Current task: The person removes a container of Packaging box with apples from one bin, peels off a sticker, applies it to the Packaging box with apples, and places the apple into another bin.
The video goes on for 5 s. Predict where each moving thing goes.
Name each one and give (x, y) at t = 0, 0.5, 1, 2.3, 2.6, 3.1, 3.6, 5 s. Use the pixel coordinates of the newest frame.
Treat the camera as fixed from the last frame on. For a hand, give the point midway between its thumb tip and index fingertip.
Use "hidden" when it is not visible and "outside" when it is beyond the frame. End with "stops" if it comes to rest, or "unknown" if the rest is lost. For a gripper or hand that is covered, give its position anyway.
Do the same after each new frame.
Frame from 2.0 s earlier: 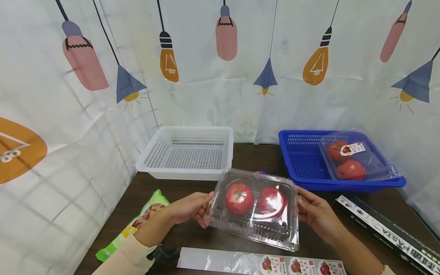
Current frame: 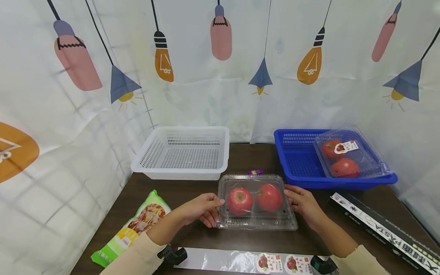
long white sticker backing strip: (258, 262) (258, 262) (258, 262) (251, 259) (248, 261) (246, 259) (245, 257) (243, 257)
fruit label sticker: (269, 263) (269, 263) (269, 263) (269, 263) (269, 263) (269, 263) (249, 267) (251, 268)
left hand: (215, 207) (212, 208) (207, 244) (229, 262) (232, 260) (233, 262) (237, 257) (230, 255)
right hand: (281, 190) (283, 191) (292, 219) (288, 262) (283, 260) (274, 262) (246, 262) (249, 267)

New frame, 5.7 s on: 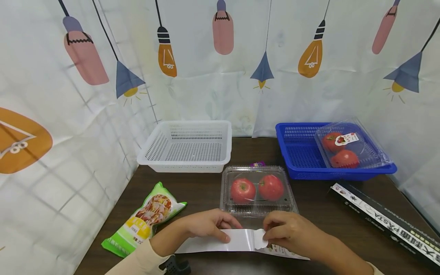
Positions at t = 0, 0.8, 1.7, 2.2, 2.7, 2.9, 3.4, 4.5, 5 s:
fruit label sticker: (261, 239) (274, 240) (271, 198) (260, 191) (259, 189) stops
left hand: (229, 240) (230, 243) (214, 223) (218, 192) stops
right hand: (259, 245) (268, 231) (263, 193) (250, 188) (249, 186) (248, 187) (247, 188) (245, 185) (244, 176)

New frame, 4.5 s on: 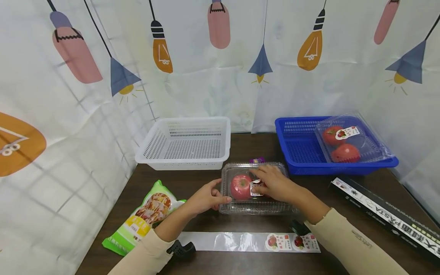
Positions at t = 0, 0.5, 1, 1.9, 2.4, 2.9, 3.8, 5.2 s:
left hand: (219, 190) (219, 191) (219, 190) (219, 190) (218, 197) (216, 201) (224, 191) (228, 188)
right hand: (244, 182) (243, 173) (248, 169) (249, 184) (253, 178) (261, 181) (270, 188) (379, 144)

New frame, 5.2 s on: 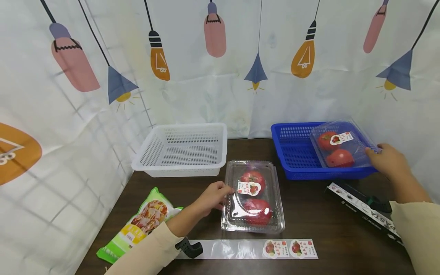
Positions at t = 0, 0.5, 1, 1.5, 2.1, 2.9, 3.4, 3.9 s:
clear plastic box of two apples: (253, 196) (258, 174) (273, 147) (283, 138) (296, 138) (307, 142) (306, 146) (304, 148)
clear plastic box of two apples: (343, 146) (342, 145) (339, 142) (337, 138) (348, 136) (356, 140) (352, 144) (350, 147)
left hand: (224, 193) (229, 172) (244, 142) (252, 128) (266, 129) (280, 134) (278, 142) (275, 143)
right hand: (372, 148) (368, 153) (364, 148) (358, 142) (371, 137) (383, 141) (383, 146) (385, 152)

